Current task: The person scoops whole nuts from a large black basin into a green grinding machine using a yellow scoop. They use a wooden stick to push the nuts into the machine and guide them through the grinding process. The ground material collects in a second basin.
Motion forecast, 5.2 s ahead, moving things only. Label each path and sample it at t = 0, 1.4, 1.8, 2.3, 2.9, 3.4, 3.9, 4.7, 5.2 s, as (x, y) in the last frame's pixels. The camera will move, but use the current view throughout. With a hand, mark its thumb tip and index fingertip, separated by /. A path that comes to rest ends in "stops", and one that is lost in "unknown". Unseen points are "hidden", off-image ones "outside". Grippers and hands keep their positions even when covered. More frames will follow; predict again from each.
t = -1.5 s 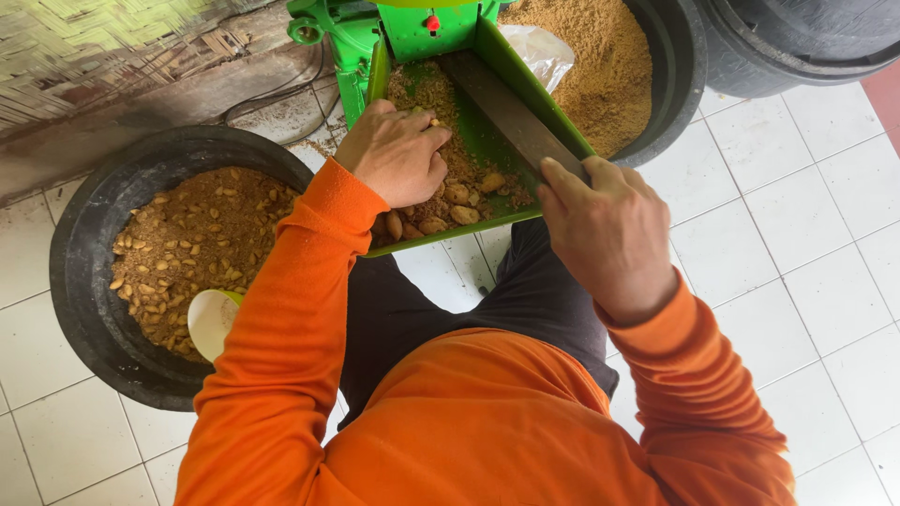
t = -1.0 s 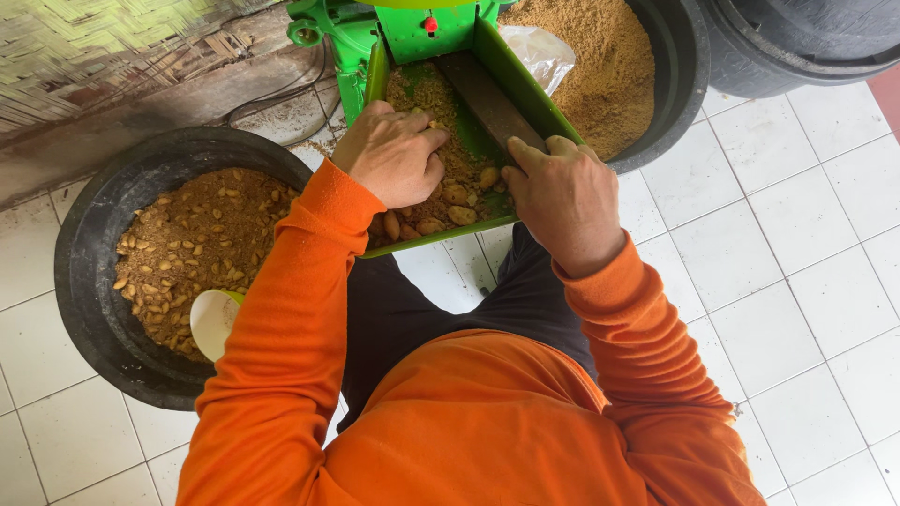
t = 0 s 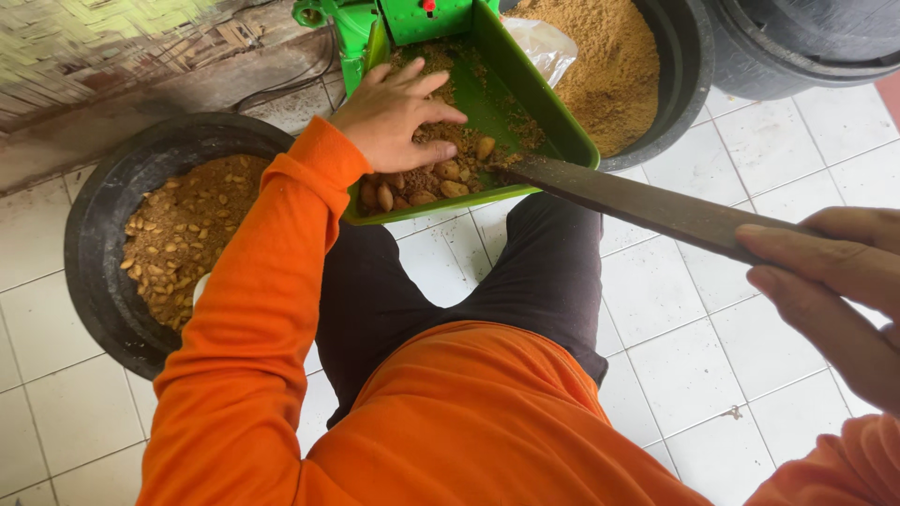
flat wooden stick: (668, 214) (575, 154) (552, 144) (482, 106) (576, 156) (598, 165) (491, 97) (472, 122) (446, 105)
left hand: (454, 153)/(460, 119) (227, 255)/(225, 252) (384, 97)/(394, 78) (387, 101)/(397, 84) (394, 88)/(376, 92) (392, 92)/(385, 107) (388, 89)/(395, 90) (383, 122)/(387, 106) (385, 123)/(386, 112)
right hand: (767, 290)/(759, 250) (654, 229)/(652, 186) (607, 210)/(604, 171) (512, 180)/(516, 145) (655, 241)/(654, 198) (674, 253)/(677, 213) (518, 162)/(520, 129) (519, 193)/(521, 158) (482, 179)/(486, 145)

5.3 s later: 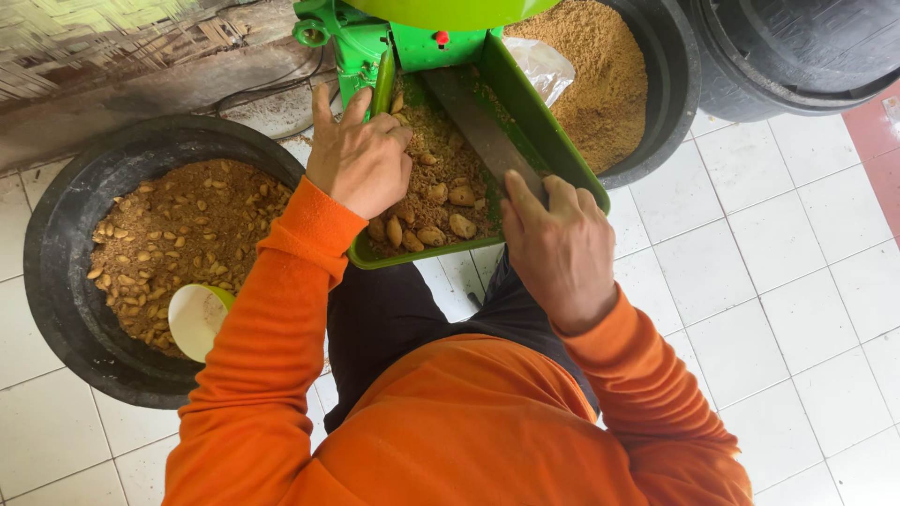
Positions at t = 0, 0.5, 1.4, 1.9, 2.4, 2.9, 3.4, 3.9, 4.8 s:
flat wooden stick: (482, 135) (574, 194) (487, 135) (553, 168) (527, 145) (513, 140) (643, 236) (582, 195) (617, 198)
left hand: (401, 153)/(402, 139) (395, 150)/(382, 160) (402, 159)/(390, 157) (448, 127)/(426, 114) (423, 157)/(395, 157) (420, 161)/(394, 159) (437, 153)/(433, 158) (445, 135)/(421, 155) (497, 175)/(476, 155)
right hand: (504, 202)/(511, 167) (639, 273)/(642, 237) (511, 198)/(515, 166) (585, 242)/(590, 207) (559, 214)/(564, 176) (545, 206)/(556, 169) (712, 325)/(723, 282) (630, 272)/(635, 239) (689, 302)/(702, 261)

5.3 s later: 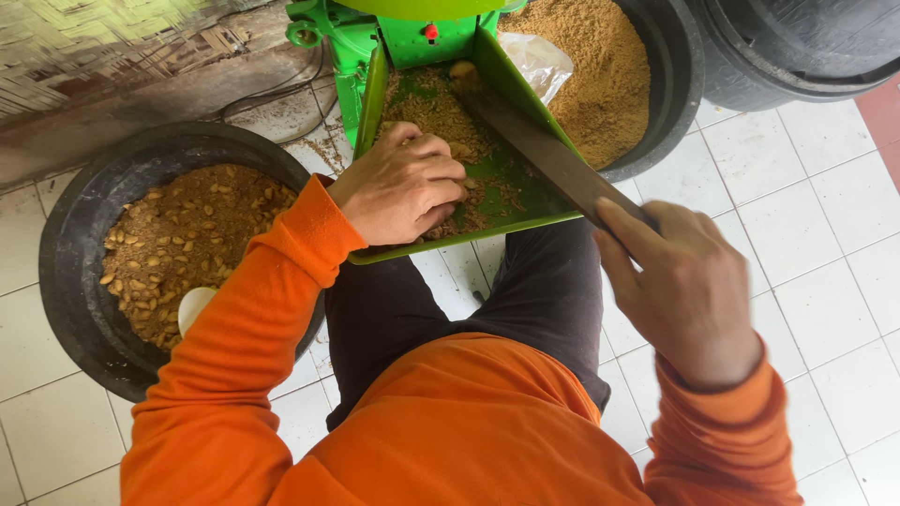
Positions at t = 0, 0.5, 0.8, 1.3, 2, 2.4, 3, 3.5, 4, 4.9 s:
flat wooden stick: (551, 160) (498, 115) (556, 149) (643, 225) (532, 126) (627, 225) (637, 230) (515, 145) (506, 127) (632, 225)
left hand: (447, 212)/(452, 199) (440, 203)/(436, 196) (463, 206)/(454, 183) (454, 170)/(435, 171) (443, 183)/(442, 173) (441, 187)/(439, 177) (463, 177)/(447, 160) (432, 174)/(421, 149) (430, 174)/(422, 163) (379, 166)/(365, 173)
right hand: (600, 233)/(605, 202) (514, 177)/(520, 143) (611, 225)/(617, 187) (705, 310)/(712, 273) (557, 178)/(565, 143) (691, 302)/(695, 258) (719, 326)/(720, 273) (544, 213)/(548, 180) (532, 187)/(539, 152) (742, 312)/(740, 267)

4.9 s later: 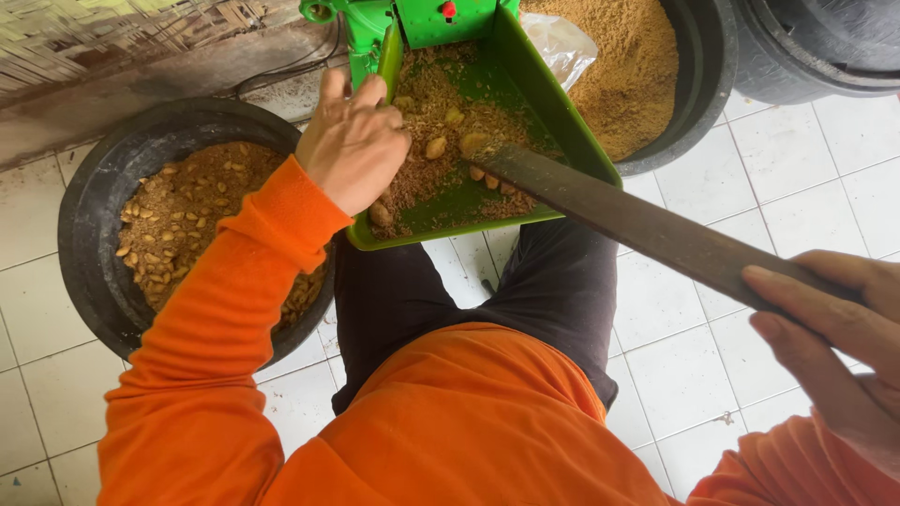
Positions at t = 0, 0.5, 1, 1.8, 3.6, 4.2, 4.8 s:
flat wooden stick: (647, 225) (662, 220) (594, 188) (646, 177) (439, 206) (426, 196) (629, 181)
handful of whole nuts: hidden hidden hidden hidden (302, 299) (247, 298) (467, 108)
left hand: (386, 157)/(371, 163) (445, 157)/(451, 146) (422, 155)/(419, 132) (398, 169)/(414, 147) (315, 284)/(315, 285) (223, 287)/(238, 285) (448, 62)/(465, 86)
right hand: (761, 320)/(761, 272) (742, 309)/(752, 268) (657, 264)/(665, 227) (736, 283)/(739, 239) (524, 309)/(533, 273) (555, 327)/(552, 287) (728, 315)/(732, 290)

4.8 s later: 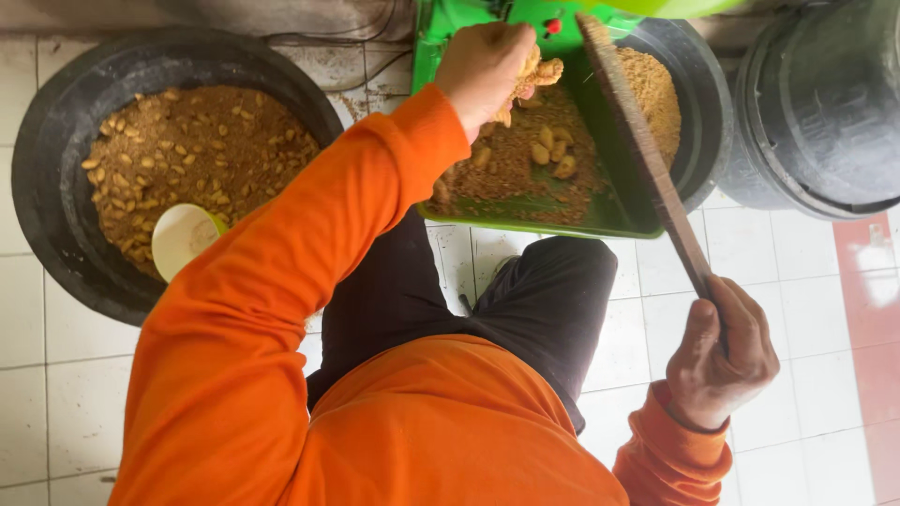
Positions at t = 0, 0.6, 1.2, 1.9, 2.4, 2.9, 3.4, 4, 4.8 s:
flat wooden stick: (651, 171) (670, 188) (621, 128) (665, 165) (683, 163) (648, 151) (620, 123) (666, 156) (610, 123)
handful of whole nuts: (526, 79) (542, 88) hidden hidden hidden hidden hidden hidden hidden
left hand: (526, 30)/(529, 60) (517, 90)/(541, 81) (488, 114)/(486, 109) (499, 104)/(492, 96) (497, 112)/(511, 113) (497, 118)/(517, 114) (500, 91)/(491, 96) (505, 94)/(500, 99) (500, 99)/(500, 107)
right hand: (706, 301)/(711, 285) (712, 271)/(729, 252) (628, 199)/(644, 174) (695, 252)/(714, 224) (708, 236)/(728, 214) (661, 225)/(681, 201) (619, 192)/(636, 171) (677, 223)/(696, 199) (608, 179)/(624, 159)

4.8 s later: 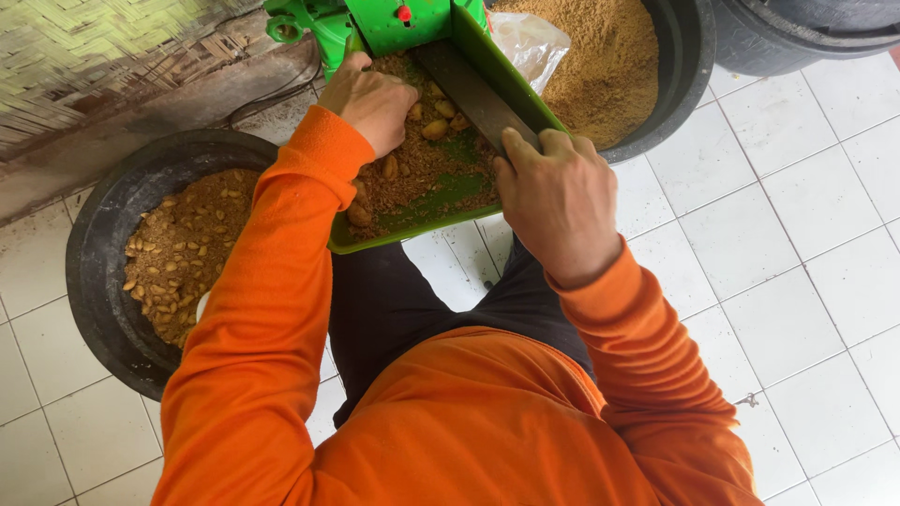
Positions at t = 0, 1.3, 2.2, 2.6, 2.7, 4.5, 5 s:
flat wooden stick: (478, 104) (508, 110) (511, 110) (475, 109) (444, 118) (516, 128) (516, 128)
left hand: (391, 109)/(398, 115) (405, 119)/(430, 100) (400, 91)/(417, 71) (171, 60)/(268, 20) (134, 74)/(251, 36) (76, 245)/(106, 163) (523, 306)/(557, 234)
right hand: (501, 161)/(510, 133) (544, 173)/(551, 146) (551, 174)/(558, 139) (578, 191)/(578, 149) (551, 185)/(544, 144) unknown

